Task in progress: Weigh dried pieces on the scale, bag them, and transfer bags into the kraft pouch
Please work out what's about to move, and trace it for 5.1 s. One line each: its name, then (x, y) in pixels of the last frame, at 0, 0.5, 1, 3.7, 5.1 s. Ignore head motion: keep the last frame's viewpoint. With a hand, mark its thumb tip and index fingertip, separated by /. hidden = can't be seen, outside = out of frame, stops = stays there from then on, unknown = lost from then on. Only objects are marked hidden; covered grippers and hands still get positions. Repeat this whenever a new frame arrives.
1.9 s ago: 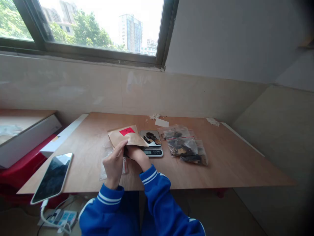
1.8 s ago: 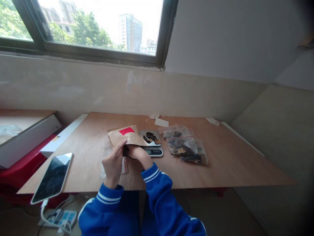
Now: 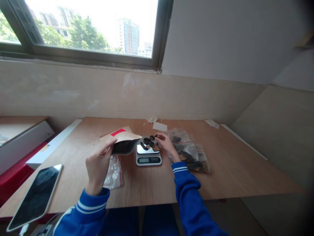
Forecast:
left hand: (112, 146)/(112, 140) (112, 147)/(112, 140) (112, 147)/(112, 141) (113, 161)/(115, 154) (111, 146)/(112, 141)
right hand: (155, 138)/(155, 136) (155, 136)/(155, 134) (144, 143)/(143, 142) (111, 150)/(108, 142) (150, 152)/(148, 150)

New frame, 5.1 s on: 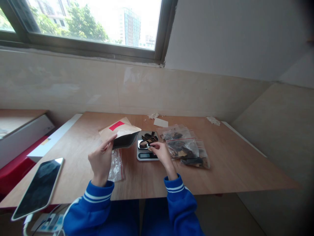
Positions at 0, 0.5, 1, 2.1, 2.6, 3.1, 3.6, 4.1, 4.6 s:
dark and tan dried pieces: (149, 145) (151, 143) (155, 146) (156, 144) hidden hidden hidden hidden hidden
left hand: (112, 141)/(113, 136) (111, 142)/(111, 136) (112, 142)/(112, 137) (112, 143)/(113, 137) (110, 144)/(111, 138) (109, 143)/(109, 138) stops
right hand: (151, 147)/(149, 145) (153, 146)/(153, 142) (155, 145)/(156, 143) (156, 141)/(156, 142) (126, 146)/(119, 147) (153, 144)/(146, 141) (155, 149)/(151, 148) (154, 149)/(153, 150) (144, 135)/(142, 136)

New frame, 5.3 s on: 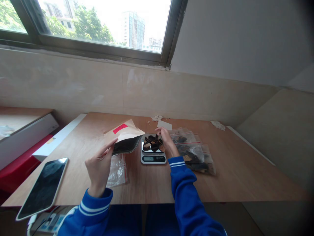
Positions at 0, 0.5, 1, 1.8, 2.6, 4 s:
kraft paper pouch with red label: (124, 136) (123, 136) (124, 135) (125, 134) (117, 125) (117, 125)
clear zip bag: (118, 171) (118, 171) (118, 171) (118, 171) (120, 167) (143, 143)
left hand: (112, 145)/(112, 140) (112, 145)/(112, 140) (112, 145)/(112, 140) (113, 137)/(112, 132) (119, 150)/(118, 150) (135, 149)/(134, 152)
right hand: (161, 132)/(155, 131) (151, 132)/(149, 128) (149, 133)/(147, 131) (163, 134)/(158, 135) (178, 161)/(175, 161) (155, 146)/(154, 154)

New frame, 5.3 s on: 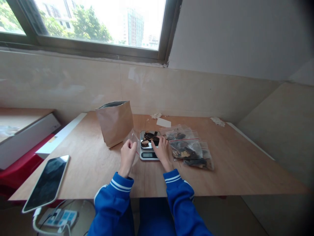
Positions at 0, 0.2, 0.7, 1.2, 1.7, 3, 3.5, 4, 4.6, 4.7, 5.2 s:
bunch of dried peel pieces: (155, 141) (155, 141) (154, 140) (149, 139) (139, 142) (130, 149) stops
small dried peel piece: hidden hidden hidden hidden hidden (143, 127) (143, 127) (143, 127) (156, 126) (157, 132) hidden
left hand: (134, 144)/(131, 149) (134, 144)/(132, 149) (136, 144)/(135, 150) (137, 146)/(137, 151) (134, 148)/(136, 152) (127, 145)/(128, 150) (125, 145)/(125, 152) (127, 147)/(126, 153) stops
right hand: (153, 141)/(157, 137) (154, 141)/(157, 138) (154, 141)/(155, 139) (145, 136)/(145, 139) (136, 149)/(137, 140) (150, 142)/(148, 141) (148, 131)/(145, 128) (144, 129)/(142, 128) (156, 129)/(156, 127) (159, 133)/(159, 132) (157, 140)/(156, 139)

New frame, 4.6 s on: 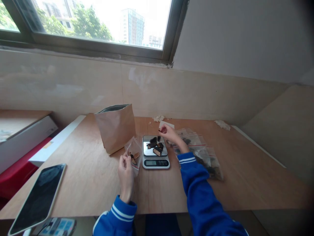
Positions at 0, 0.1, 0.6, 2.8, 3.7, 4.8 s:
clear zip bag: (133, 153) (133, 153) (133, 154) (133, 169) (125, 159) (125, 159)
bunch of dried peel pieces: (134, 157) (134, 157) (133, 159) hidden (149, 142) (149, 143)
small dried peel piece: (160, 130) (161, 138) hidden hidden hidden hidden
left hand: (129, 156)/(129, 164) (130, 156)/(129, 163) (130, 157)/(129, 165) (126, 164)/(126, 171) (115, 160)/(117, 165) (114, 160)/(114, 168)
right hand: (159, 134)/(159, 132) (163, 139)/(163, 137) (162, 147)/(160, 145) (129, 174)/(129, 174) (146, 136)/(149, 139) (155, 129)/(153, 136)

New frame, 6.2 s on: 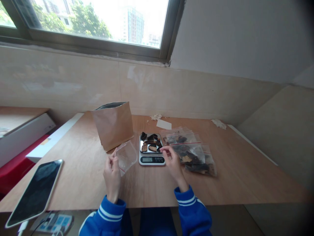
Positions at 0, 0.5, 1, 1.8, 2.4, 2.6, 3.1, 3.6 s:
clear zip bag: (126, 157) (125, 154) (128, 147) (129, 149) stops
pinch of dried peel pieces: hidden hidden (154, 146) (154, 146) (155, 146) (154, 146) (148, 141) (128, 153)
left hand: (117, 156)/(117, 164) (113, 158)/(113, 167) (120, 145)/(120, 152) (122, 150)/(123, 157) (121, 150)/(122, 157) (122, 150)/(122, 157) (122, 150)/(123, 157) (122, 149)/(124, 155)
right hand: (162, 150)/(159, 150) (139, 156)/(140, 154) (173, 167)/(169, 168) (155, 151)/(157, 141) (158, 147)/(157, 145) (160, 147)/(158, 146) (148, 137)/(147, 137) (145, 142)/(146, 136)

